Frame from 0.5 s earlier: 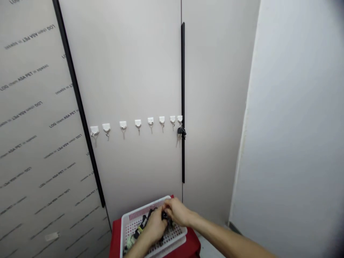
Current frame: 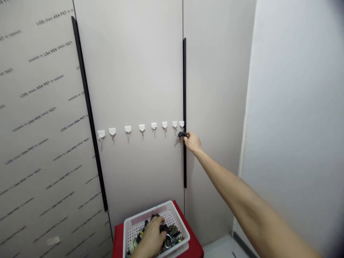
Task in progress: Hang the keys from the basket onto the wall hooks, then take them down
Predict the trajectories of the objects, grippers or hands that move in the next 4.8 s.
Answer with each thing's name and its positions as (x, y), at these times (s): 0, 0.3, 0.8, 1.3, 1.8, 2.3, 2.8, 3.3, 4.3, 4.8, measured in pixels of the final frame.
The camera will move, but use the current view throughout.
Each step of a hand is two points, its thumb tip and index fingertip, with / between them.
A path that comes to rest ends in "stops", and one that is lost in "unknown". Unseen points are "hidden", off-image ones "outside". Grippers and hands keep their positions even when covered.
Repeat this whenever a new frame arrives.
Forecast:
bunch of large black-headed keys: (182, 135) (183, 133) (173, 155) hidden hidden hidden hidden (147, 204) (103, 151) (104, 150)
left hand: (162, 233)/(165, 222) (159, 233)/(162, 220) (148, 225)/(151, 216) (139, 217)/(140, 217) (119, 140)/(131, 161) (138, 186)/(139, 208) (144, 229)/(145, 230) (143, 211)/(142, 201) (99, 152)/(100, 151) (134, 214)/(136, 208)
right hand: (185, 137)/(184, 135) (187, 132)/(186, 133) (176, 152)/(173, 152) (162, 207)/(168, 214) (151, 135)/(149, 156) (142, 185)/(151, 200) (157, 215)/(159, 217) (147, 200)/(147, 204) (101, 142)/(101, 144) (161, 226)/(160, 225)

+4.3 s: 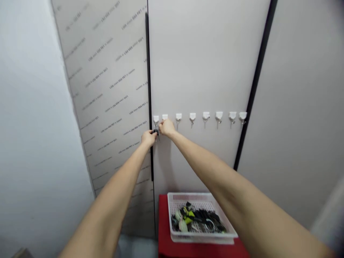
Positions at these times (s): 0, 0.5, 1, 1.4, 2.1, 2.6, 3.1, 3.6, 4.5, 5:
small bunch of black keys: hidden hidden hidden hidden (177, 134) (165, 129) stops
black keys with metal clip: hidden hidden hidden hidden hidden hidden hidden hidden (193, 180) (185, 165)
left hand: (156, 133)/(155, 132) (182, 190)/(183, 187) (193, 207)/(193, 203) (193, 209)/(194, 205) (176, 137)/(176, 136) (167, 133)/(167, 134) (185, 197)/(186, 193) (191, 210)/(193, 206) (190, 174)/(192, 174) (183, 148)/(184, 146)
right hand: (158, 125)/(158, 127) (206, 211)/(204, 210) (204, 208)/(206, 210) (204, 206)/(204, 210) (177, 129)/(175, 131) (167, 123)/(167, 126) (203, 211)/(202, 210) (199, 209)/(198, 212) (194, 176)/(189, 174) (182, 153)/(180, 153)

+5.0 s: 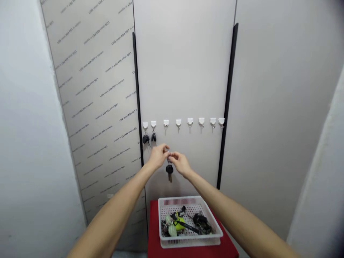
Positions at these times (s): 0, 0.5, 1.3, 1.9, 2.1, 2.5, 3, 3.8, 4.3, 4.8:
black keys with metal clip: (170, 168) (167, 141) (167, 145) stops
strap keychain with neon yellow tag: (178, 224) (178, 224) (178, 224) (184, 212) (183, 188) (180, 162) (180, 166) stops
left hand: (168, 153)/(170, 150) (164, 139)/(165, 133) (175, 213)/(175, 210) (182, 188)/(179, 188) (184, 162)/(181, 160) (180, 144)/(179, 142) (177, 154)/(178, 150) (182, 183)/(184, 179) (183, 202)/(185, 198) (183, 218)/(184, 214)

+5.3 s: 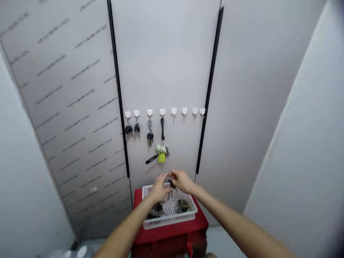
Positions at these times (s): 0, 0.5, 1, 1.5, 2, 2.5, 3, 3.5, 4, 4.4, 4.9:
bunch of black-headed keys: (171, 185) (177, 120) (174, 125) stops
brass keys on large ring: (183, 206) (183, 206) (183, 206) (181, 201) (181, 201) (175, 189) (176, 169) (186, 127) stops
black and silver keys on ring: (159, 208) (159, 208) (159, 208) (159, 208) (159, 208) (159, 208) (159, 208) (159, 208) (159, 208) (154, 203) (159, 193)
left hand: (170, 188)/(170, 175) (177, 122)/(177, 122) unknown
right hand: (175, 181)/(170, 178) (179, 116)/(178, 115) (179, 120)/(177, 118) (186, 203)/(179, 201) (178, 196)/(176, 197) (178, 181)/(177, 185) (183, 164)/(180, 164) (190, 117)/(190, 118) unknown

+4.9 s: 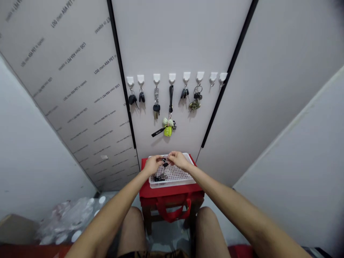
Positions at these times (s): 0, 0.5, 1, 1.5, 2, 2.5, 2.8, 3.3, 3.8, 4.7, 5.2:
black and silver keys on ring: (165, 163) (191, 130) (213, 89) (209, 97) stops
bunch of black and silver keys: (159, 178) (159, 178) (159, 178) (159, 178) (156, 177) (164, 169) (183, 149) (225, 94) (219, 95) stops
left hand: (163, 163)/(164, 159) (190, 133)/(187, 130) (207, 102)/(207, 94) (166, 154)/(170, 151) (153, 175)/(153, 177) (165, 161)/(165, 164) (183, 140)/(183, 142) (211, 108)/(214, 103) (186, 119)/(189, 114) (164, 100)/(143, 72) (172, 106)/(152, 79)
right hand: (169, 158)/(168, 159) (196, 123)/(196, 124) (220, 81)/(221, 81) (200, 118)/(197, 113) (158, 177)/(156, 177) (170, 164)/(164, 162) (185, 145)/(182, 144) (233, 83)/(225, 90) (226, 87)/(222, 94) (180, 94)/(195, 64) (177, 104)/(192, 76)

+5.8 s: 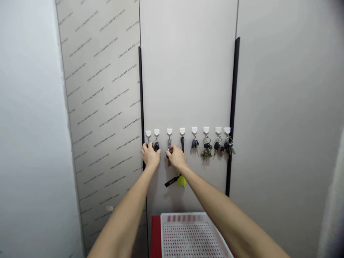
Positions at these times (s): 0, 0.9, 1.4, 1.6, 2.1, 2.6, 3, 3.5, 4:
bunch of large black-headed keys: (148, 146) (149, 134) (149, 136) (149, 133) (145, 131) (180, 242) stops
small bunch of black keys: (156, 146) (152, 135) (152, 135) (152, 136) (147, 135) (173, 191) (201, 253) stops
black keys with metal clip: (170, 151) (173, 136) (160, 147) (161, 153) (160, 150) (193, 240) (204, 238) stops
strap keychain with neon yellow tag: (182, 179) (182, 179) (182, 179) (182, 179) (182, 179) (182, 179) (183, 176) (178, 162) (186, 186)
bunch of black-headed keys: (195, 144) (195, 144) (195, 144) (195, 144) (195, 144) (195, 144) (195, 144) (196, 132) (192, 133)
left hand: (159, 149)/(152, 143) (150, 136)/(149, 136) (150, 137)/(151, 137) (149, 135)/(150, 134) (144, 133)/(146, 131) (181, 246)/(186, 243) (187, 155)/(182, 152) (181, 132)/(183, 134) (186, 155)/(189, 156)
right hand: (167, 151)/(169, 149) (177, 132)/(174, 136) (160, 141)/(156, 136) (160, 145)/(156, 138) (160, 142)/(159, 140) (188, 225)/(184, 231) (200, 145)/(201, 141) (200, 130)/(198, 133) (192, 128)/(191, 129)

